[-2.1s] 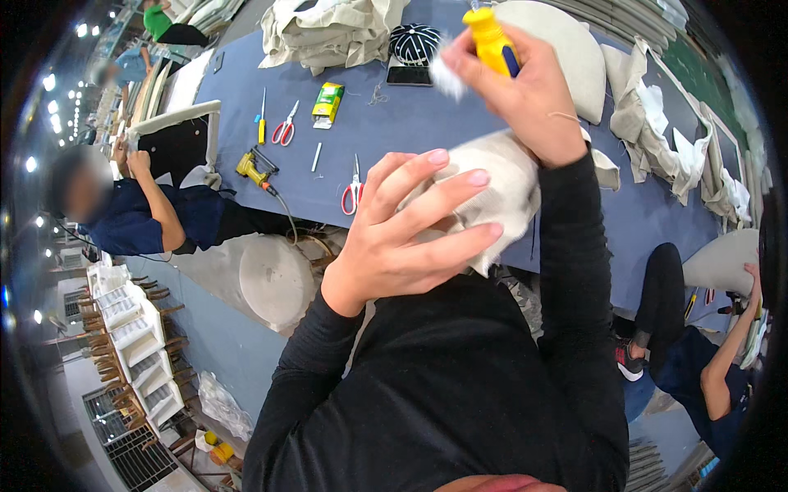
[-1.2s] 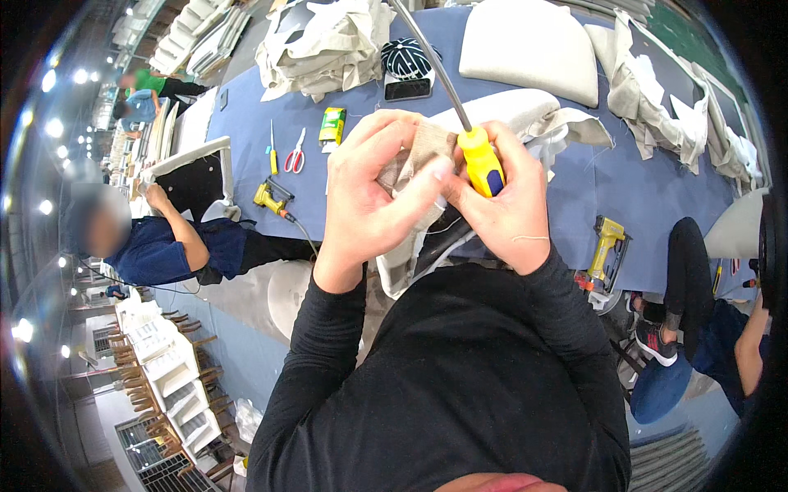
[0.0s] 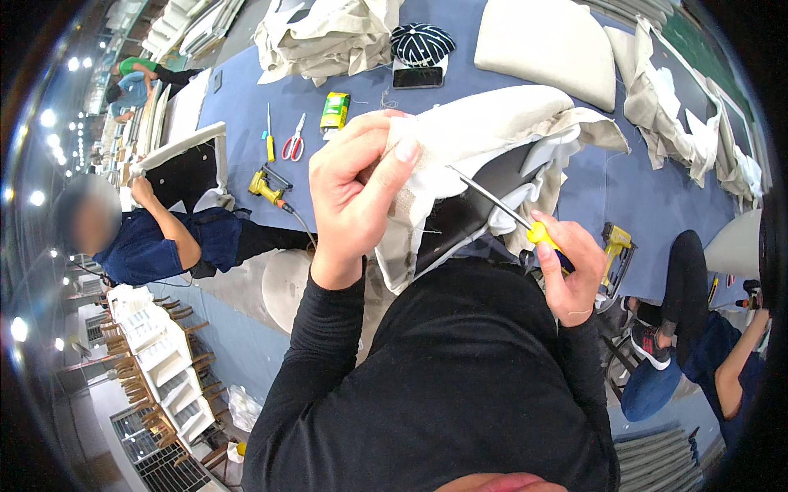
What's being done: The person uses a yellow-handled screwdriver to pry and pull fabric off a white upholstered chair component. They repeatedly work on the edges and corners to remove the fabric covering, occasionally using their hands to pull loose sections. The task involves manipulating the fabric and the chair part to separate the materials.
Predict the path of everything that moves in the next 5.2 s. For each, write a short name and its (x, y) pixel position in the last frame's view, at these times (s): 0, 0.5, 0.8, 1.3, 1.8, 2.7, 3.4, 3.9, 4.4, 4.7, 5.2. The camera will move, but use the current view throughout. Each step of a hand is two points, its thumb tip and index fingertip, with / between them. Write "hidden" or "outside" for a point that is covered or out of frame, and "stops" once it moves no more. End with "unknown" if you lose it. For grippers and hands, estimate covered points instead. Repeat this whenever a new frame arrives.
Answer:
yellow-handled screwdriver: (529, 226) (542, 240) (542, 225) (579, 169) (605, 197) (568, 232) (603, 285) (613, 306) (612, 307) (605, 308) (604, 307)
beige upholstered chair seat: (474, 178) (474, 176) (468, 170) (491, 165) (536, 191) (479, 178) (477, 202) (470, 228) (465, 225) (463, 230) (462, 238)
left hand: (414, 148)/(410, 144) (410, 140)/(411, 130) (429, 142)/(426, 130) (420, 58)/(448, 78) (528, 86)/(518, 93) (431, 113)/(439, 104) (456, 299)/(482, 155) (461, 318)/(494, 193) (441, 316)/(483, 199) (445, 307)/(489, 200) (444, 307)/(487, 203)
right hand: (540, 244)/(538, 215) (551, 255)/(553, 223) (551, 240)/(552, 208) (577, 192)/(580, 155) (602, 216)/(611, 181) (567, 251)/(577, 220) (595, 302)/(607, 261) (598, 319)/(616, 278) (601, 325)/(612, 282) (593, 324)/(605, 278) (595, 326)/(600, 280)

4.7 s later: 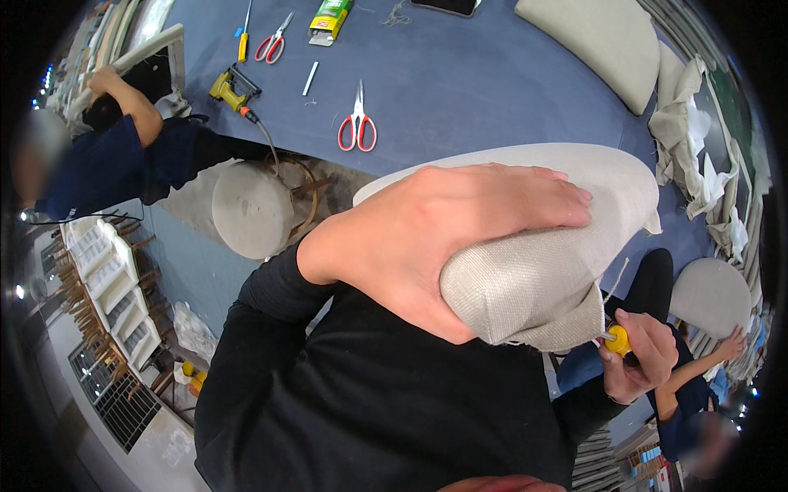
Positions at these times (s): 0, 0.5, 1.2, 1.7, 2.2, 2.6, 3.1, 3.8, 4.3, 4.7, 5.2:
yellow-handled screwdriver: (614, 338) (616, 340) (612, 343) (608, 366) (670, 324) (670, 270) (665, 276) (664, 275) (684, 264) (697, 241) (711, 238)
beige upholstered chair seat: (529, 236) (526, 250) (525, 257) (528, 277) (565, 241) (581, 256) (565, 266) (568, 262) (574, 250) (610, 226) (588, 224)
left hand: (478, 319)/(580, 217) (476, 317)/(580, 223) (475, 323)/(581, 236) (487, 332)/(587, 255) (507, 358)/(591, 293) (535, 348)/(603, 312) (534, 363)/(611, 315) (532, 356)/(610, 327) (605, 338)/(663, 281) (609, 304)/(690, 204) (586, 280)/(641, 201)
right hand: (599, 349)/(623, 310) (601, 354)/(620, 312) (594, 358)/(616, 315) (587, 379)/(614, 339) (665, 349)/(667, 297) (671, 290)/(657, 234) (662, 296)/(648, 244) (659, 293)/(645, 247) (637, 309)/(664, 220) (656, 243)/(671, 193) (707, 266)/(685, 221)

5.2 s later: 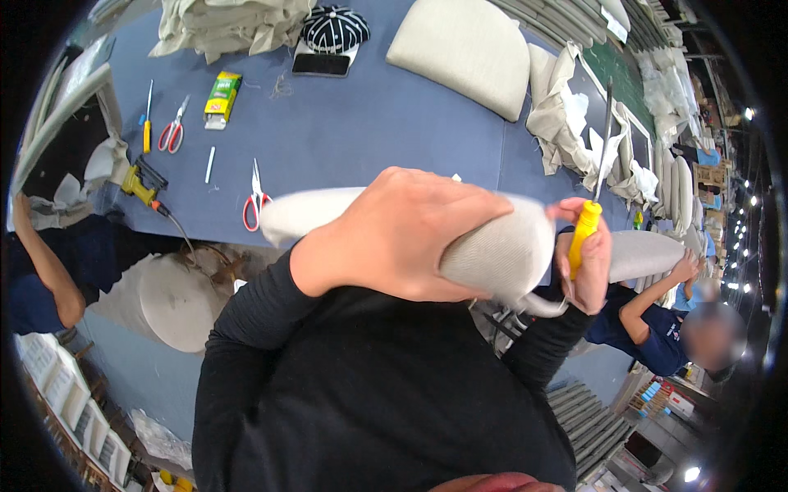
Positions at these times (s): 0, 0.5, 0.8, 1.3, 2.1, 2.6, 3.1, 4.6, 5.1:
yellow-handled screwdriver: (593, 205) (457, 116) (486, 127) (519, 116) (509, 138) (525, 132) (509, 89) (459, 110) (390, 185)
beige upholstered chair seat: (474, 240) (447, 242) (447, 242) (447, 242) (447, 242) (447, 242) (447, 242) (421, 246) (450, 219)
small white stuffing tuft: hidden (520, 164) (522, 149) (539, 150) (542, 156) (566, 166) (554, 100) hidden hidden
left hand: (478, 287)/(504, 210) (468, 64)/(509, 84) (525, 154)/(520, 134) (561, 127)/(551, 121) (532, 155)/(520, 147) (555, 168)/(553, 158) (558, 114)/(543, 115) (478, 128)/(465, 120) (422, 169)/(418, 151)
right hand: (594, 230)/(566, 201) (538, 158)/(522, 116) (575, 159)/(554, 111) (547, 155)/(540, 146) (583, 158)/(577, 149) (557, 207)/(556, 191) (556, 206)/(542, 217) (543, 257)/(551, 176) (508, 240)/(527, 195)

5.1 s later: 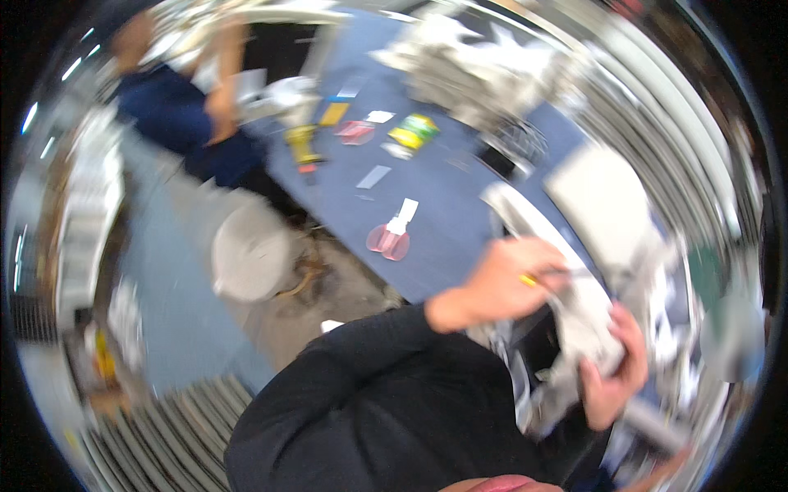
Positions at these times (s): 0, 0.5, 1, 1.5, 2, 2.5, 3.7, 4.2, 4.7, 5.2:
yellow-handled screwdriver: (532, 279) (526, 303) (601, 319) (594, 310) (609, 307) (596, 302) (588, 297) (598, 298) (556, 340) (537, 368)
beige upholstered chair seat: (560, 320) (584, 315) (551, 300) (554, 285) (553, 274) (555, 274) (588, 306) (596, 302) (591, 315) (577, 333)
small white stuffing tuft: hidden (573, 319) hidden hidden hidden hidden (642, 295) (641, 299) hidden hidden
left hand: (558, 280)/(562, 267) (557, 317)/(565, 307) (605, 330)/(609, 306) (604, 319)/(612, 309) (595, 313)/(602, 307) (587, 309)/(592, 303) (577, 301)/(591, 289) (583, 302)/(600, 290) (549, 337)/(553, 332) (523, 367)/(529, 359)
right hand: (585, 354)/(612, 327) (607, 339)/(622, 337) (620, 328)/(633, 314) (648, 288)/(656, 274) (654, 299)/(665, 284) (656, 289)/(666, 276) (656, 291)/(657, 282) (652, 299)/(654, 290) (587, 388)/(628, 344) (552, 412)/(610, 369)

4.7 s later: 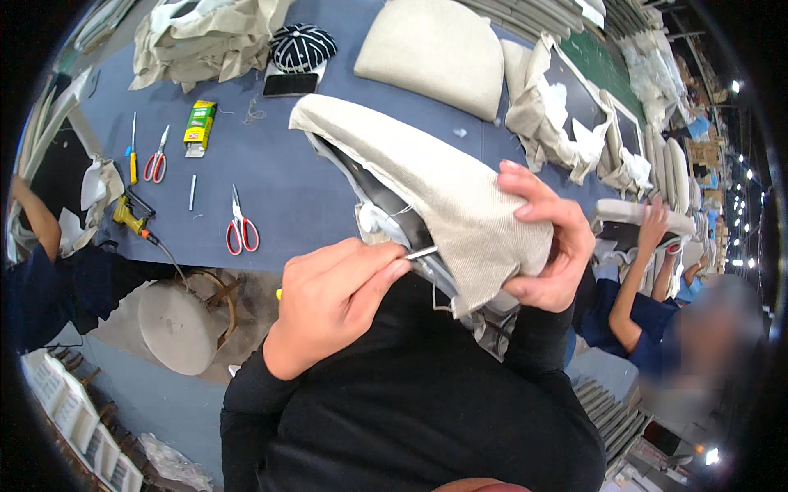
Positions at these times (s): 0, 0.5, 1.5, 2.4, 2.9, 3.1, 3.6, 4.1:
yellow-handled screwdriver: (409, 257) (399, 314) (373, 344) hidden hidden hidden (249, 253) (336, 210)
beige upholstered chair seat: (431, 203) (430, 233) (415, 254) (402, 265) (391, 274) (389, 277) (449, 251) (459, 234)
left hand: (398, 260)/(398, 252) (380, 323)/(379, 312) (372, 353)/(351, 348) (365, 376)/(359, 360) (346, 381)/(342, 361) (341, 380)/(337, 362) (260, 210)/(275, 199) (330, 144)/(347, 156)
right hand: (492, 293)/(516, 208) (464, 340)/(504, 263) (451, 370)/(505, 302) (436, 381)/(501, 287) (408, 376)/(478, 277) (410, 381)/(466, 291) (476, 345)/(523, 293) (564, 338)/(602, 293)

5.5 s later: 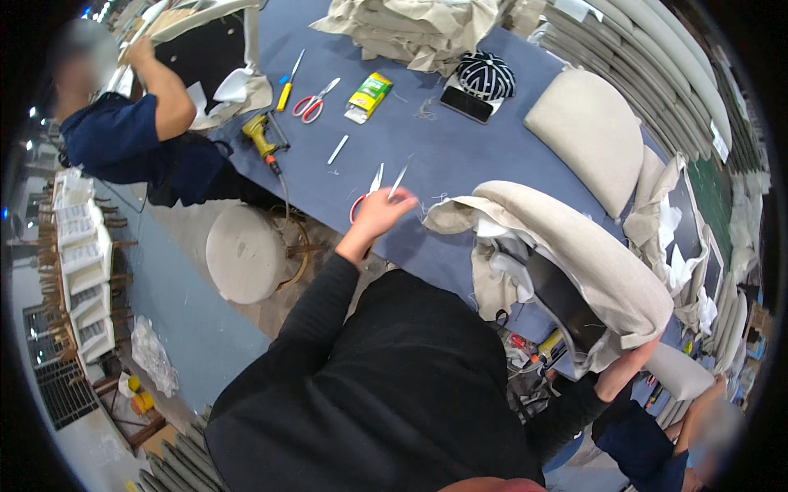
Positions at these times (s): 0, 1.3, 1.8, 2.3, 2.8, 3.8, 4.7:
yellow-handled screwdriver: (388, 200) (468, 207) (390, 207) (318, 267) (479, 198) (553, 206) (586, 209)
beige upholstered chair seat: (560, 271) (540, 230) (510, 247) (516, 254) (480, 321) stops
white batting piece: (490, 226) (489, 169) (422, 215) (365, 276) (564, 213) (632, 230) (615, 241)
left hand: (416, 201)/(411, 202) (493, 169)/(489, 163) (416, 213)/(416, 216) (362, 279)/(373, 264) (549, 215)/(536, 196) (599, 231)/(593, 233) (611, 216)/(608, 207)
right hand: (642, 338)/(656, 302) (619, 209)/(640, 199) (590, 263)/(609, 242) (572, 297)/(607, 271) (552, 301)/(554, 225) (623, 222)/(616, 211) (620, 230)/(609, 225)

